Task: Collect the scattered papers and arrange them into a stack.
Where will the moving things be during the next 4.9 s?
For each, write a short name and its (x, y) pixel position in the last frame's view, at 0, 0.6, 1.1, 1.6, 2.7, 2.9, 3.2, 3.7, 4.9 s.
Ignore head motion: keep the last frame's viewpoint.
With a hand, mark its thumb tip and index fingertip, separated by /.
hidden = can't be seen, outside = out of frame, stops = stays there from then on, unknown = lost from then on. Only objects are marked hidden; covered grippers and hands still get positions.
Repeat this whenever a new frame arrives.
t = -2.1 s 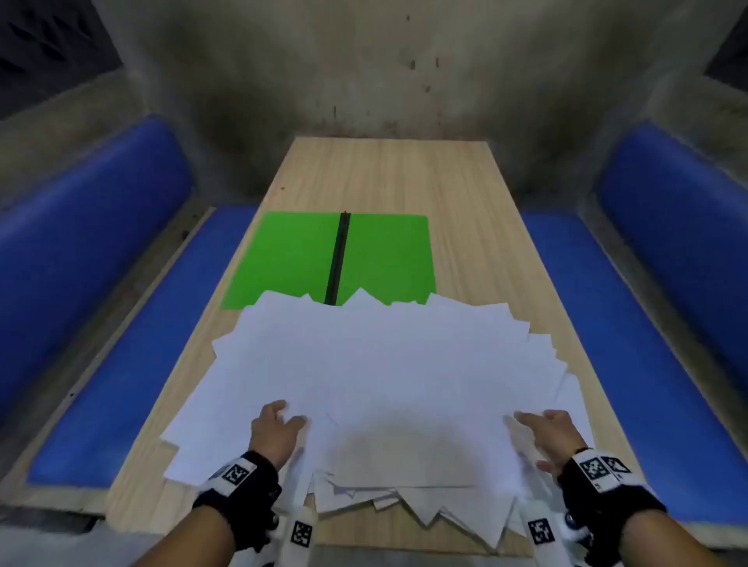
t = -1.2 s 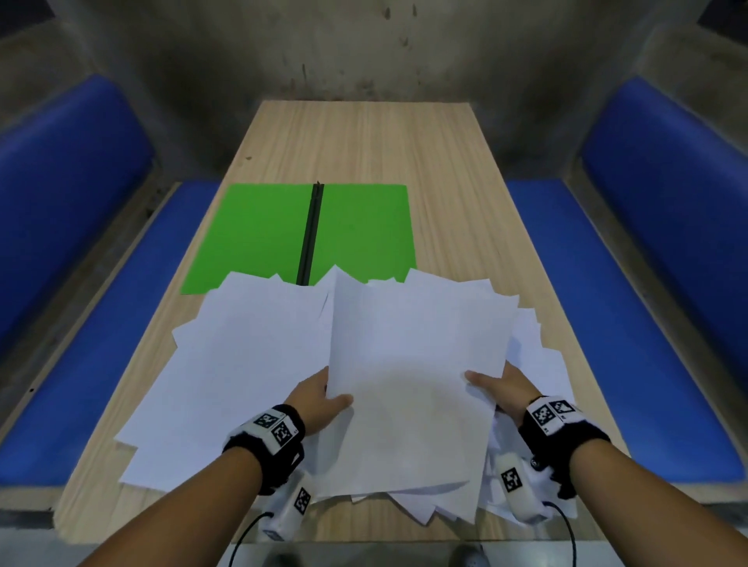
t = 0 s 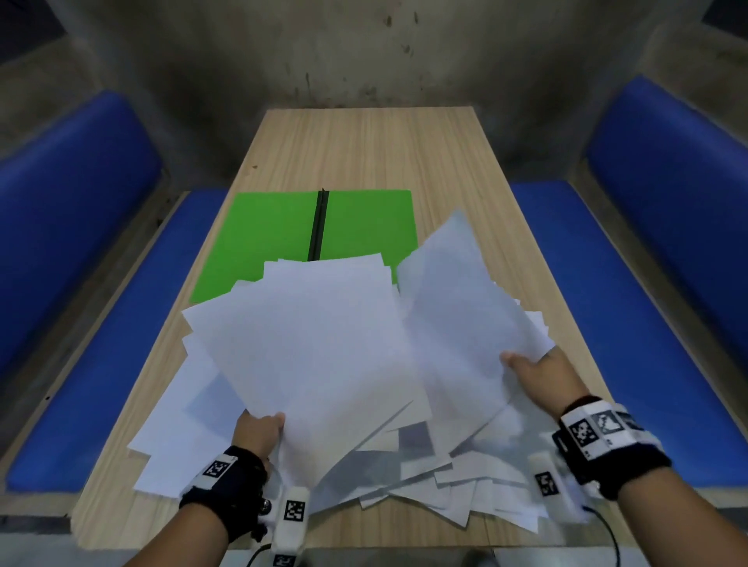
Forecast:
bunch of white paper sheets: (339, 357) (407, 330) (390, 342) (409, 343) (474, 328) (469, 370) (458, 387) (458, 393) (437, 397)
left hand: (279, 417)/(273, 410) (282, 400)/(278, 387) (329, 371)/(321, 379) (319, 332)/(332, 329) (319, 394)/(297, 363) (289, 416)/(230, 393) (279, 406)/(211, 390) (262, 417)/(236, 446) (235, 402)/(185, 375)
right hand: (509, 352)/(508, 342) (547, 253)/(539, 245) (464, 276)/(461, 271) (470, 321)/(473, 299) (504, 348)/(503, 341) (505, 388)/(512, 383) (494, 398)/(510, 405) (489, 401)/(513, 412) (467, 402)/(488, 410)

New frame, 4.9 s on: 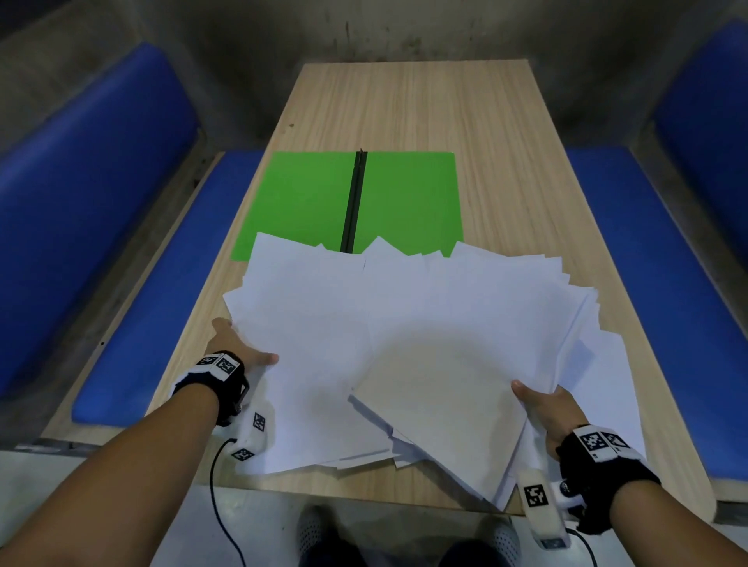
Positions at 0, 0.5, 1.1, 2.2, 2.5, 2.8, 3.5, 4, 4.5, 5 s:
bunch of white paper sheets: (473, 368) (471, 366) (437, 338) (484, 261) (495, 268) (490, 288) (484, 366) (482, 369) stops
left hand: (275, 358)/(228, 329) (281, 346)/(274, 338) (374, 342)/(368, 323) (393, 307)/(399, 292) (417, 323)/(410, 296) (428, 324)/(417, 294) (320, 376)/(274, 384) (315, 360)/(307, 354) (362, 366)/(350, 362) (283, 381)/(254, 382)
right hand: (506, 376)/(525, 385) (509, 378)/(522, 385) (522, 369)/(523, 353) (557, 299)/(569, 284) (560, 302)/(602, 281) (552, 292)/(607, 265) (544, 375)/(551, 366) (539, 379)/(549, 374) stops

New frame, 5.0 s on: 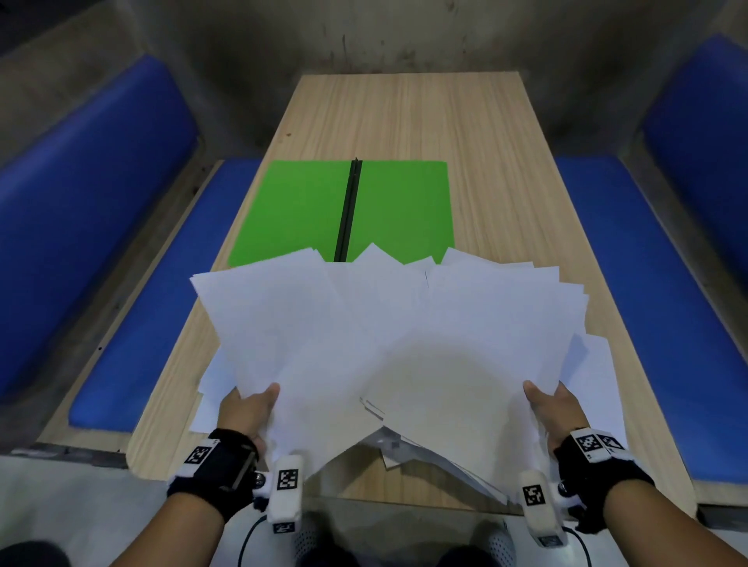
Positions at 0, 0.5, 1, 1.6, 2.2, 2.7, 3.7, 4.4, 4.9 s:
bunch of white paper sheets: (467, 372) (485, 368) (428, 347) (446, 249) (497, 285) (480, 345) (473, 360) stops
left hand: (276, 383)/(248, 384) (246, 317)/(247, 299) (378, 356)/(361, 321) (395, 324)/(387, 296) (374, 360)/(354, 317) (293, 386)/(241, 402) (241, 363)/(226, 364) (230, 326)/(217, 315) (258, 357)/(241, 351)
right hand: (527, 382)/(534, 377) (523, 377)/(521, 363) (499, 350)/(495, 343) (510, 306)/(522, 272) (523, 341)/(530, 323) (511, 375)/(533, 369) (497, 380)/(510, 370) stops

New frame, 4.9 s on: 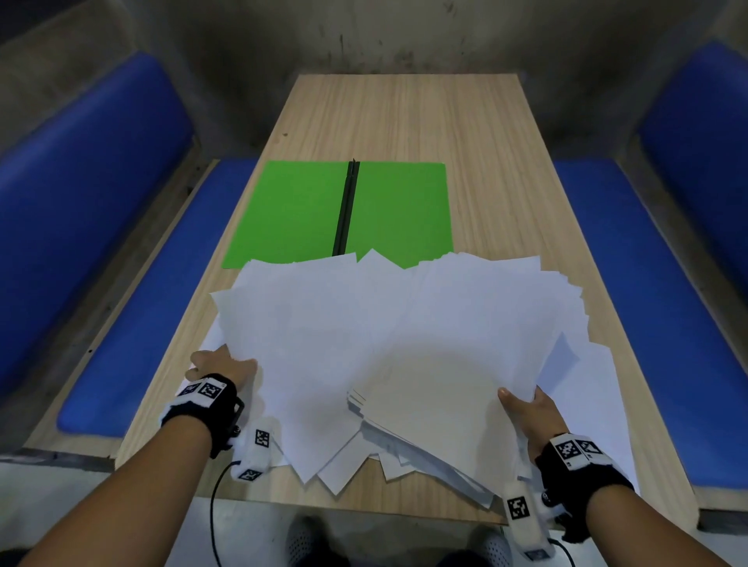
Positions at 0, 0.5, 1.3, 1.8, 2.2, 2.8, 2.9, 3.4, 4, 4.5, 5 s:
bunch of white paper sheets: (467, 368) (467, 369) (467, 369) (467, 370) (468, 365) (429, 338) (429, 324) (460, 248) (444, 294) (438, 305) (446, 341)
left hand: (252, 363)/(235, 356) (275, 377)/(212, 342) (282, 366)/(262, 364) (192, 288)/(185, 287) (226, 279)/(224, 281) (371, 335)/(368, 312) (368, 325)/(364, 301) (375, 313)/(366, 287) (386, 327)/(368, 265) (385, 348)/(367, 318) (338, 286)/(344, 280)
right hand: (496, 385)/(507, 378) (500, 389)/(508, 379) (496, 388)/(507, 379) (501, 389)/(508, 377) (496, 388)/(499, 373) (492, 328)/(479, 329) (531, 302)/(496, 307) (496, 315)/(534, 266) (543, 275)/(609, 209) (492, 320)/(507, 288) (527, 306)/(517, 290)

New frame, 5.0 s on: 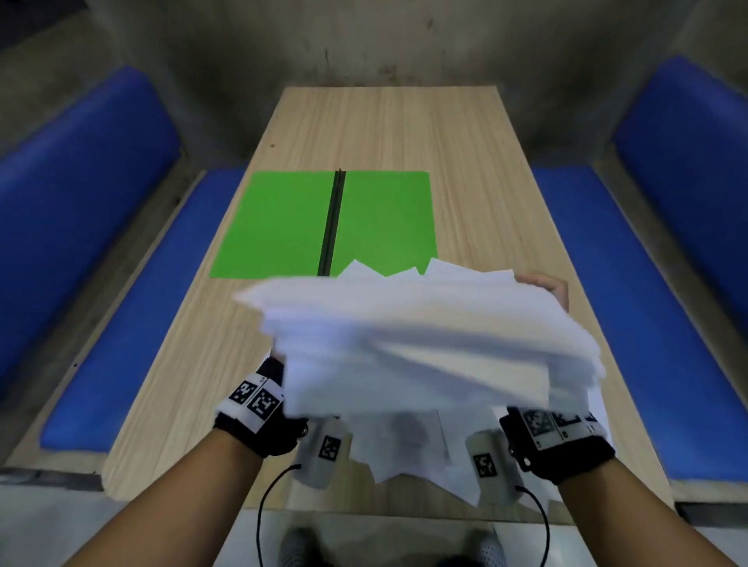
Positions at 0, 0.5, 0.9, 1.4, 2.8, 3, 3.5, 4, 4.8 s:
bunch of white paper sheets: (427, 341) (412, 260) (414, 291) (320, 371) (311, 373) (311, 373) (314, 371) (334, 357) (419, 323)
left hand: (323, 292)/(328, 285) (350, 293)/(348, 286) (365, 325)/(361, 326) (271, 375)/(263, 372) (270, 377)/(268, 382) (270, 377)/(267, 383) (270, 377)/(268, 381) (297, 372)/(294, 369) (377, 340)/(372, 326)
right hand: (503, 306)/(492, 290) (483, 304)/(493, 290) (437, 345)/(466, 317) (496, 403)/(550, 379) (476, 373)/(484, 322) (489, 354)/(483, 335) (459, 348)/(449, 339) (487, 292)/(471, 296) (481, 308)/(475, 277)

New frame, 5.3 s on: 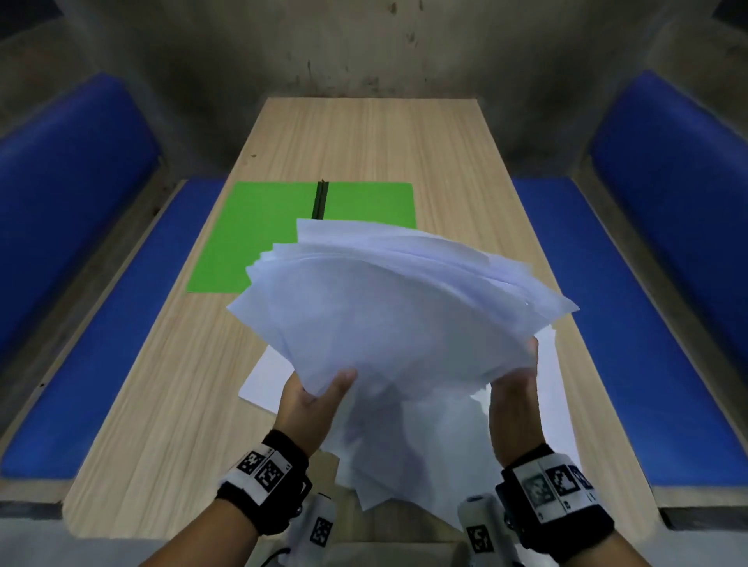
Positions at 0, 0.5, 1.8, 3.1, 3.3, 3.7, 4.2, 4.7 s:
bunch of white paper sheets: (403, 316) (426, 307) (463, 390) (449, 384) (447, 383) (449, 382) (449, 384) (427, 370)
left hand: (354, 369)/(346, 352) (368, 353)/(356, 326) (363, 363)/(355, 379) unknown
right hand: (503, 331)/(495, 306) (475, 337)/(526, 305) (528, 399)/(527, 394) unknown

